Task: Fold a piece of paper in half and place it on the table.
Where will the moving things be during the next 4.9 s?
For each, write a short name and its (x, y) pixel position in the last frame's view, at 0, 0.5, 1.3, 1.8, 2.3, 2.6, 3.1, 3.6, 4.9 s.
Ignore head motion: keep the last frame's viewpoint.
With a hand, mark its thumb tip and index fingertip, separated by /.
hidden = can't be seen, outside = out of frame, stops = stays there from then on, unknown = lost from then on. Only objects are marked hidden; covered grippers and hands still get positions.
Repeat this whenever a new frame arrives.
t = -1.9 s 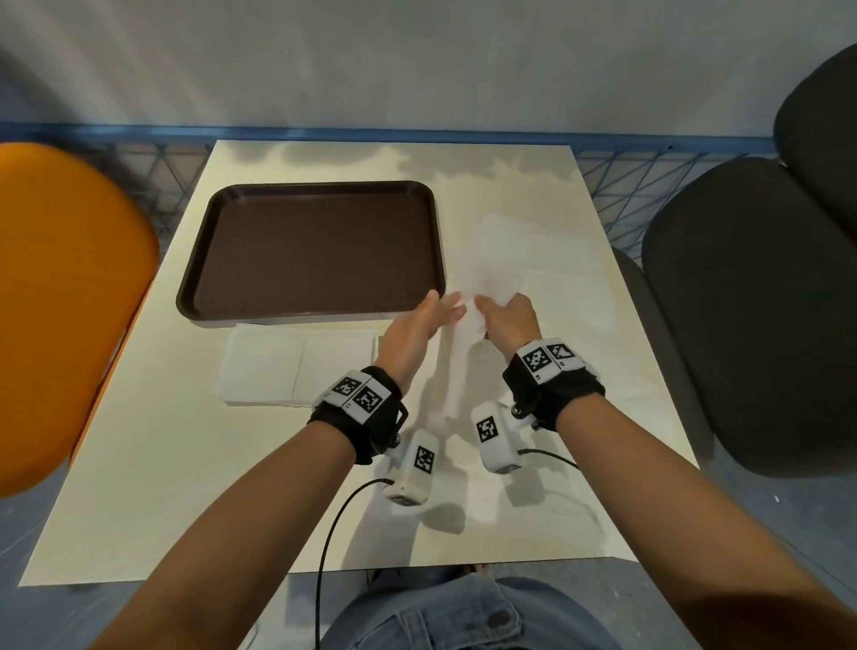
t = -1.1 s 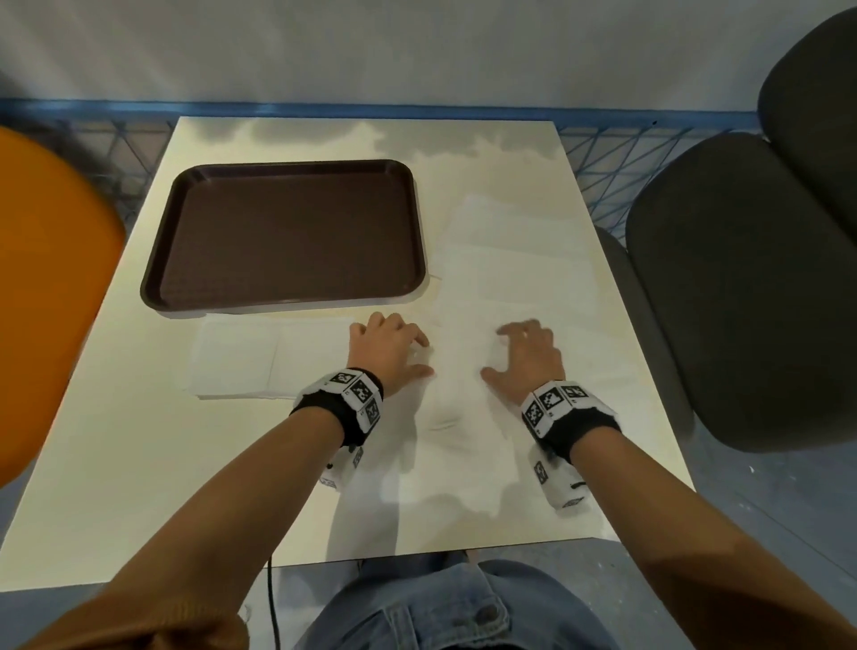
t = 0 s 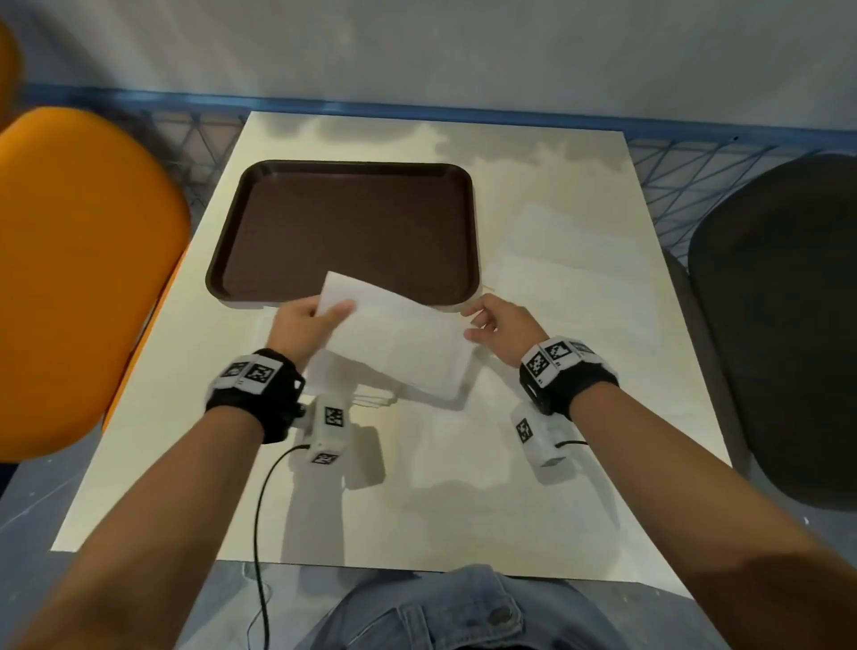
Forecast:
white paper sheet: (398, 336) (341, 355) (304, 355) stops
white paper sheet: (475, 436) (475, 436) (475, 436) (464, 428) (451, 349) (460, 372) (465, 340) (425, 279) (489, 277)
left hand: (354, 302)/(350, 316) (304, 339)/(289, 325) (443, 420)/(422, 369) (437, 394)/(414, 351) (429, 309)/(426, 321) (415, 293)/(425, 320) (358, 230)/(373, 264) (387, 214)/(411, 225) (409, 271)/(417, 254)
right hand: (465, 330)/(464, 317) (438, 383)/(423, 364) (441, 389)/(429, 357) (453, 376)/(450, 355) (457, 274)/(454, 280) (486, 308)/(496, 324) (566, 312)/(574, 327) (480, 224)/(437, 261) (544, 265)/(544, 251)

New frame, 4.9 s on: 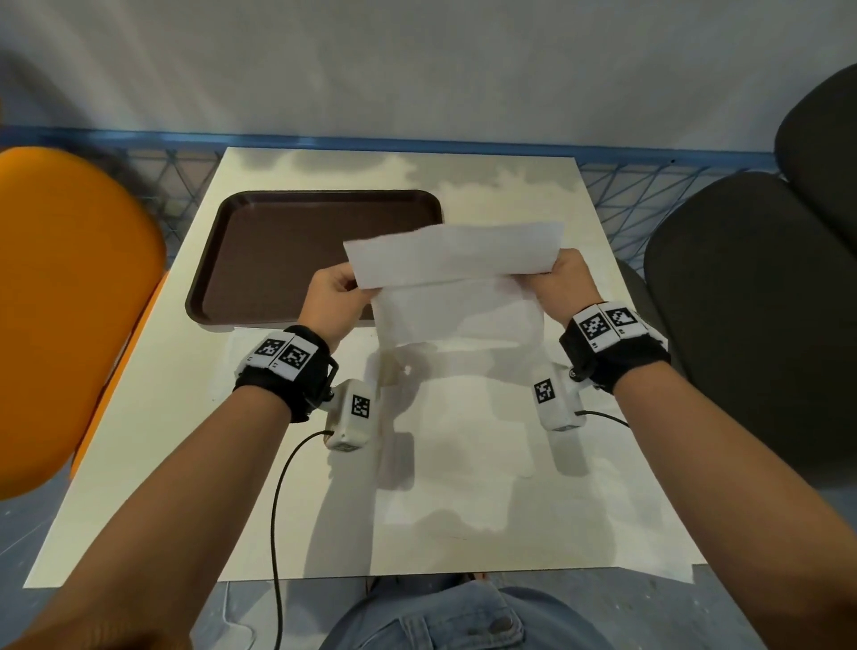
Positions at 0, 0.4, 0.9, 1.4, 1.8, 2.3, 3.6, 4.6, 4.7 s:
white paper sheet: (455, 281) (470, 326) (480, 397) (461, 385) (365, 341) (297, 354) stops
white paper sheet: hidden hidden hidden hidden hidden (450, 386) (430, 292) (453, 333) (451, 311)
left hand: (384, 284)/(391, 267) (377, 308)/(411, 305) (445, 380)/(446, 355) (449, 396)/(434, 370) (332, 322)/(329, 320) (275, 345)/(259, 314) (411, 299)/(411, 290) (428, 295)/(419, 283) (430, 297)/(415, 298)
right hand: (506, 273)/(506, 261) (539, 297)/(516, 290) (512, 385)/(502, 355) (474, 393)/(479, 378) (448, 353)/(440, 330) (450, 363)/(448, 356) (451, 293)/(463, 280) (470, 287)/(460, 297) (475, 284)/(463, 289)

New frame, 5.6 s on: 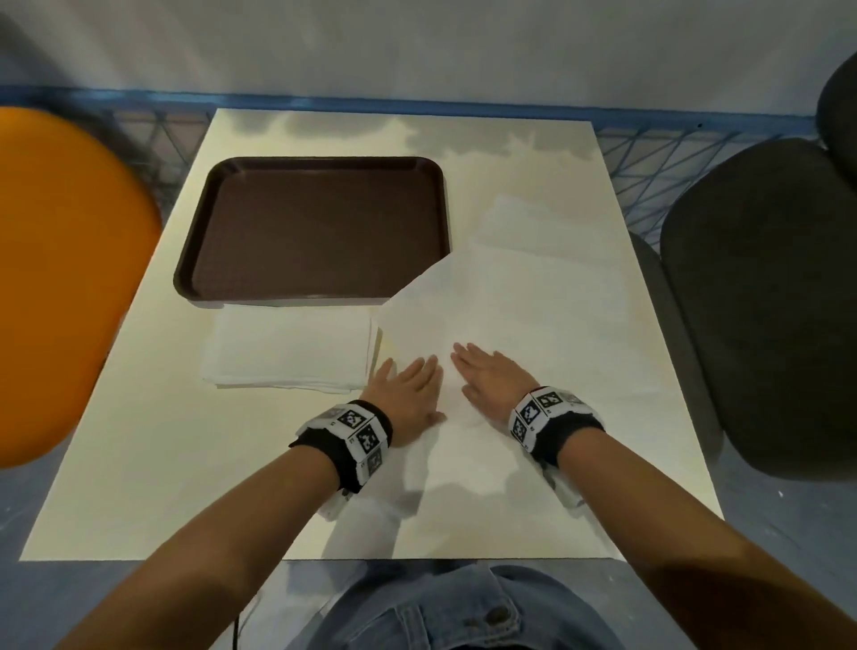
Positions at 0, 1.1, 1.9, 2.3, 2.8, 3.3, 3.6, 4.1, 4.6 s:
white paper sheet: (449, 389) (303, 339) (273, 341) stops
white paper sheet: (469, 308) (438, 340) (411, 296) (425, 290) (441, 292) (472, 350) (491, 361) (477, 387) (455, 372)
left hand: (441, 409)/(438, 363) (241, 309)/(239, 320) (399, 291)/(403, 299) (384, 278)/(397, 280) (404, 308)/(400, 289) (400, 330)/(420, 321) (434, 328)/(441, 324) (465, 404)/(461, 358) (451, 379)/(434, 352)
right hand: (462, 384)/(451, 350) (408, 302)/(400, 278) (405, 206)/(417, 205) (488, 234)/(467, 269) (484, 279)/(486, 276) (530, 314)/(516, 307) (528, 314)/(527, 310) (475, 381)/(469, 339) (464, 378)/(473, 355)

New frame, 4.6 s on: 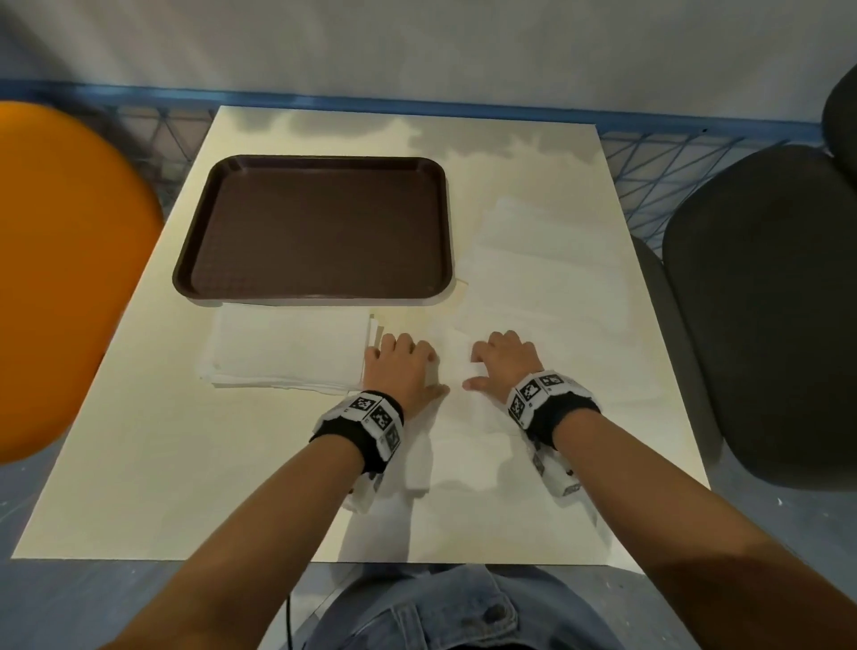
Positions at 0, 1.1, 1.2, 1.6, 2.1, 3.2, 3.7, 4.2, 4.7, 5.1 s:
white paper sheet: (453, 375) (265, 351) stops
white paper sheet: hidden (445, 401) (445, 401) (442, 403) (451, 397) (412, 262) (437, 260) (457, 267) (456, 391) (441, 430)
left hand: (449, 382)/(433, 354) (271, 321)/(233, 290) (307, 309)/(265, 266) (431, 358)/(414, 363) (393, 339)/(383, 372) (367, 195)/(393, 197) (427, 256)/(431, 234) (443, 248)/(404, 224) (415, 328)/(410, 333) (439, 421)/(437, 386)
right hand: (463, 380)/(472, 358) (427, 347)/(431, 336) (427, 347)/(434, 336) (428, 329)/(436, 319) (448, 313)/(439, 313) (476, 180)/(452, 209) (460, 234)/(493, 222) (471, 235)/(464, 252) (460, 361)/(494, 373) (440, 414)/(438, 393)

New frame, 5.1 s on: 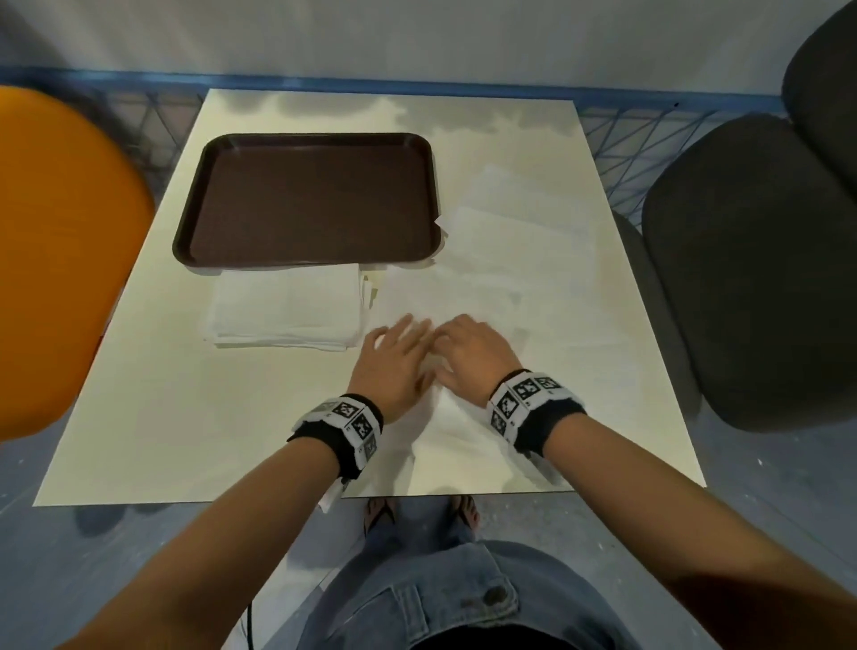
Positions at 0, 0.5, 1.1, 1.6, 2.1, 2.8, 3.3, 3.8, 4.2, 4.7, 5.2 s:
white paper sheet: (435, 369) (436, 371) (312, 289) (286, 302) stops
white paper sheet: hidden hidden (433, 356) (424, 354) (474, 317) (518, 289) (484, 284) (499, 263) (504, 292) (505, 327) (480, 375)
left hand: (433, 367)/(430, 339) (428, 367)/(417, 329) (259, 264)/(261, 284) (261, 280)/(230, 257) (425, 264)/(425, 270) (483, 281)/(459, 265) (434, 245)/(443, 253) (447, 272)/(441, 261) (425, 282)/(448, 279) (448, 278)/(456, 297) (444, 367)/(445, 347)
right hand: (434, 358)/(431, 342) (452, 373)/(447, 357) (447, 306)/(464, 278) (456, 273)/(458, 275) (521, 232)/(516, 238) (526, 233)/(524, 244) (511, 284)/(520, 272) (537, 279)/(551, 263) (552, 272)/(539, 253) (546, 272)/(540, 291) (517, 366)/(507, 348)

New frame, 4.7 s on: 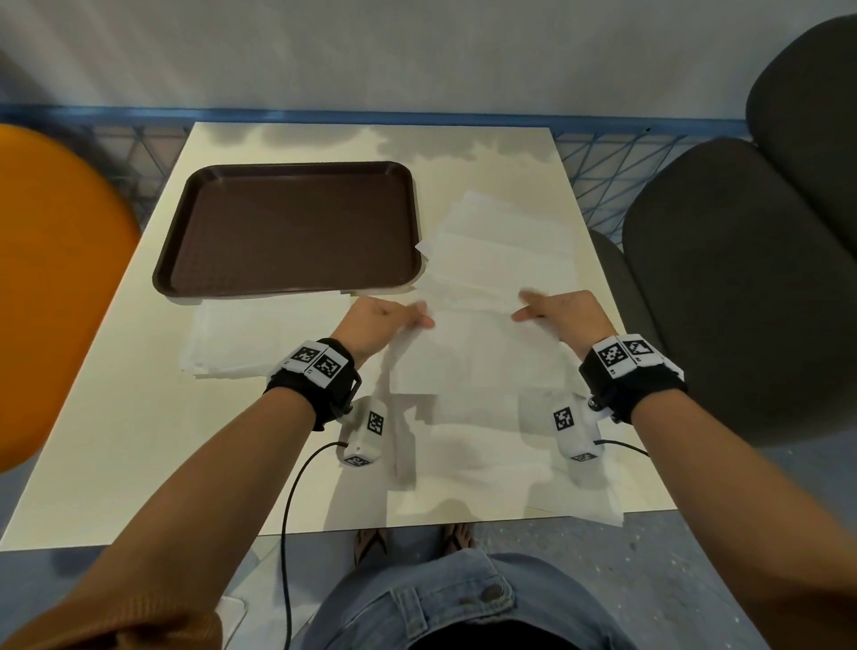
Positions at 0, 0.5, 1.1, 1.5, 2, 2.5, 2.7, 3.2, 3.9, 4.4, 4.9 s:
white paper sheet: (479, 352) (459, 399) (446, 398) (409, 357) (282, 334) (255, 331) stops
white paper sheet: hidden hidden hidden hidden (422, 378) (426, 374) (439, 325) (432, 300) (435, 324) (444, 310) (456, 362)
left hand: (424, 305)/(432, 323) (425, 393)/(425, 372) (434, 384)/(426, 364) (380, 328)/(373, 328) (232, 316)/(224, 325) (395, 328)/(376, 287) (413, 325)/(409, 316) (394, 304)/(398, 301) (394, 298)/(351, 269) (398, 312)/(394, 298) (403, 334)/(401, 335)
right hand: (521, 296)/(516, 315) (498, 390)/(487, 371) (457, 388)/(465, 360) (441, 329)/(447, 328) (451, 348)/(456, 325) (424, 301)/(428, 301) (444, 246)/(446, 251) (456, 270)/(470, 240) (478, 293)/(504, 243) (489, 306)/(490, 292) (502, 322)/(506, 327)

